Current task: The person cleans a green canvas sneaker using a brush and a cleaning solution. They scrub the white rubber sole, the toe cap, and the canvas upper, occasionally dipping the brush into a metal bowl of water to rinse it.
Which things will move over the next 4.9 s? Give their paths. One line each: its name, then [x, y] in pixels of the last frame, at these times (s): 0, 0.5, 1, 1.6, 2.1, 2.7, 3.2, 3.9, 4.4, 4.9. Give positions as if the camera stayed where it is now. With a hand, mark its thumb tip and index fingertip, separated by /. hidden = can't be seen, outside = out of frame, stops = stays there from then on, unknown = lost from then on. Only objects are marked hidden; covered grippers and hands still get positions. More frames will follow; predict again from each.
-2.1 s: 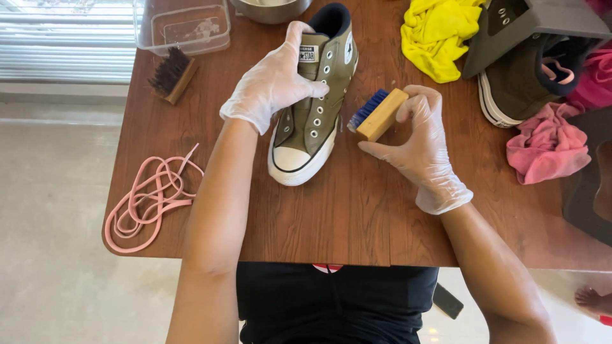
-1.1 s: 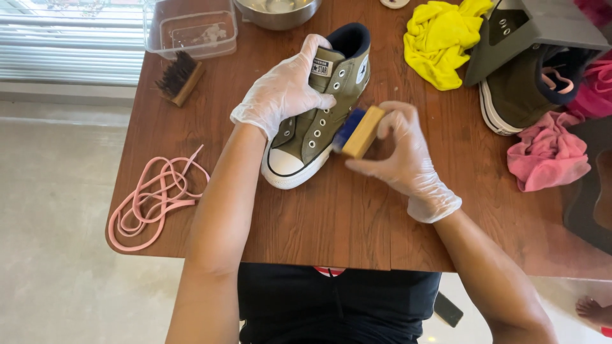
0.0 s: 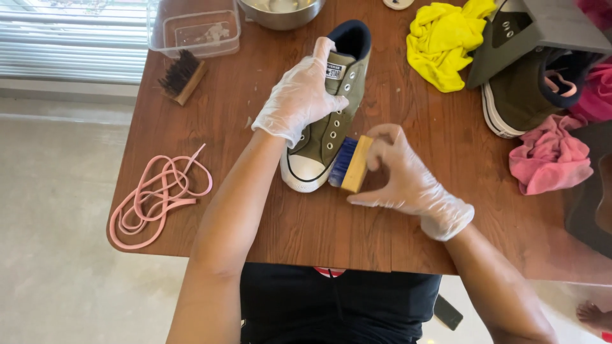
wooden brush with blue bristles: [352, 163] [366, 144] [354, 155] [365, 143] [371, 133] [351, 157] [357, 156] [375, 130] [357, 148] [384, 135]
left hand: [346, 104]/[332, 54] [345, 115]/[333, 57] [344, 121]/[332, 60] [342, 117]/[331, 60] [342, 114]/[331, 60] [341, 117]/[331, 60] [342, 112]/[326, 57] [343, 116]/[329, 59] [343, 117]/[328, 60] [363, 109]/[328, 52]
right hand: [352, 200]/[378, 170] [355, 174]/[387, 158] [348, 189]/[376, 161] [354, 173]/[386, 154] [355, 163]/[390, 145] [347, 189]/[375, 164] [351, 188]/[379, 162] [356, 158]/[394, 142] [343, 181]/[377, 157] [378, 166]/[398, 123]

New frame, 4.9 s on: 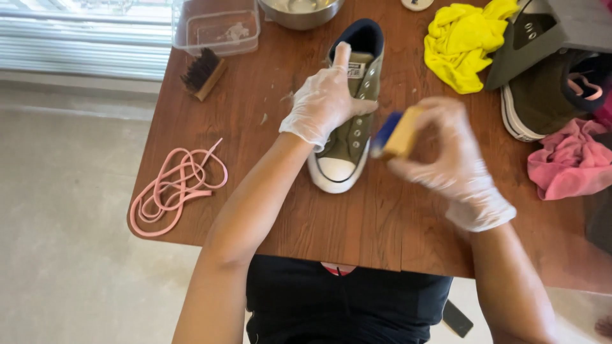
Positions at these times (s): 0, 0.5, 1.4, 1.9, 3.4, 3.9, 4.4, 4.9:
olive green high-top sneaker without laces: [347, 107] [372, 111] [374, 112] [375, 110] stops
wooden brush with blue bristles: [398, 133] [421, 156] [406, 170] [394, 167] [382, 168] [446, 156] [442, 161] [433, 171]
left hand: [377, 107]/[345, 50] [386, 122]/[369, 61] [385, 117]/[379, 61] [385, 117]/[382, 63] [378, 114]/[384, 65] [385, 115]/[381, 68] stops
right hand: [391, 163]/[413, 121] [412, 180]/[418, 138] [410, 186]/[396, 159] [398, 188]/[385, 159] [386, 180]/[370, 165] [453, 169]/[438, 142] [447, 176]/[438, 140] [439, 184]/[428, 151]

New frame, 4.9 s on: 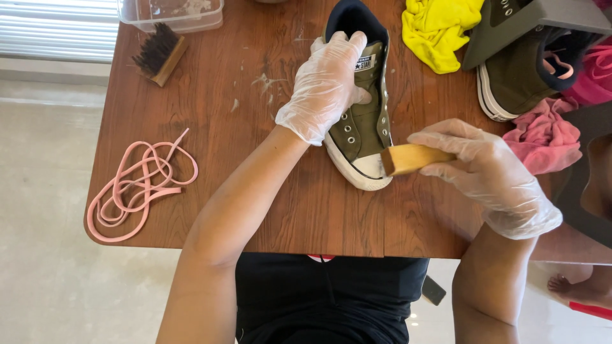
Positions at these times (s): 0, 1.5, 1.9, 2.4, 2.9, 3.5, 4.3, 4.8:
wooden brush with blue bristles: [417, 158] [425, 149] [401, 165] [396, 167] [410, 154] [395, 160] [448, 171] [413, 159]
left hand: [366, 102]/[361, 48] [367, 104]/[365, 55] [367, 106]/[367, 52] [365, 100]/[370, 48] [369, 107]/[367, 56] [370, 108]/[367, 54] [400, 135]/[396, 106] [350, 194]/[376, 161]
right hand: [423, 171]/[413, 136] [432, 162]/[418, 131] [413, 176]/[396, 148] [402, 177]/[385, 163] [414, 162]/[396, 144] [397, 177]/[382, 147] [451, 180]/[463, 160] [419, 165]/[417, 149]

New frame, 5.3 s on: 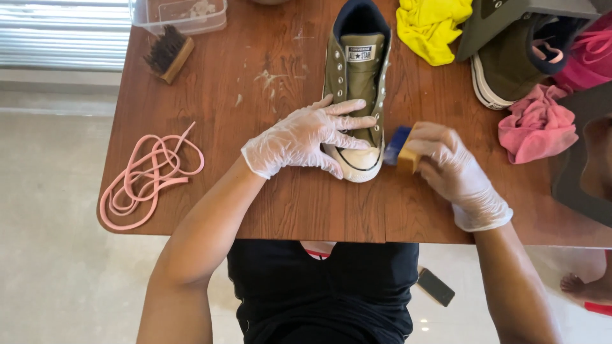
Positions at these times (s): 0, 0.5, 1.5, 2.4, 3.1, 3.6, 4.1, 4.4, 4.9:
wooden brush with blue bristles: [404, 149] [398, 156] [404, 162] [408, 163] [389, 179] [425, 111] [405, 101] [406, 117] [407, 156]
left hand: [340, 181]/[371, 149] [340, 181]/[368, 150] [344, 180]/[372, 146] [346, 181]/[373, 145] [353, 178]/[381, 141] [348, 171]/[382, 136] [351, 176]/[377, 142] [351, 176]/[377, 142] [346, 180]/[374, 145]
right hand: [409, 160]/[405, 142] [402, 159]/[399, 140] [405, 176]/[407, 151] [403, 182]/[408, 161] [394, 188]/[392, 178] [440, 119]/[431, 112] [414, 115]/[407, 109] [417, 131]/[405, 126] [410, 175]/[404, 171]

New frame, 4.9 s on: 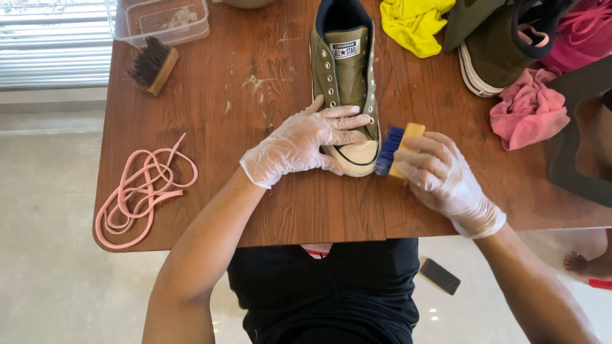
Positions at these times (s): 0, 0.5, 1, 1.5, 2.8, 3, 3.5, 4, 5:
wooden brush with blue bristles: [400, 151] [397, 163] [401, 164] [418, 161] [434, 162] [433, 162] [432, 157] [432, 159] [402, 170]
left hand: [341, 180]/[366, 143] [343, 180]/[367, 140] [344, 179]/[368, 139] [344, 181]/[369, 139] [366, 176]/[385, 140] stops
right hand: [405, 171]/[398, 167] [393, 181]/[391, 181] [390, 181]/[388, 176] [405, 176]/[407, 159] [415, 171]/[441, 141] [413, 170]/[436, 139] [415, 169]/[437, 137] [417, 167]/[438, 135] [405, 167]/[415, 140]

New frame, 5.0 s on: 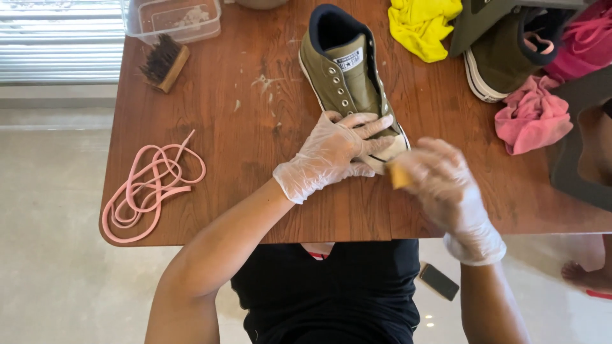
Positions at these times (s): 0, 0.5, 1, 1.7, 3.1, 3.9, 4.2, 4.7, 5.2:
wooden brush with blue bristles: [409, 170] [406, 169] [449, 161] [427, 165] [396, 165] [408, 156] [376, 152] [371, 148] [410, 155]
left hand: [370, 179]/[391, 143] [372, 174]/[391, 142] [356, 118]/[357, 78] [335, 121]/[344, 69] [333, 117]/[351, 87] [332, 117]/[344, 90] stops
right hand: [412, 167]/[423, 141] [400, 180]/[402, 161] [457, 170]/[467, 147] [419, 168]/[424, 153] [381, 173]/[380, 152] [398, 170]/[393, 141] [365, 156]/[361, 140] [357, 157]/[358, 135] [404, 166]/[399, 142]

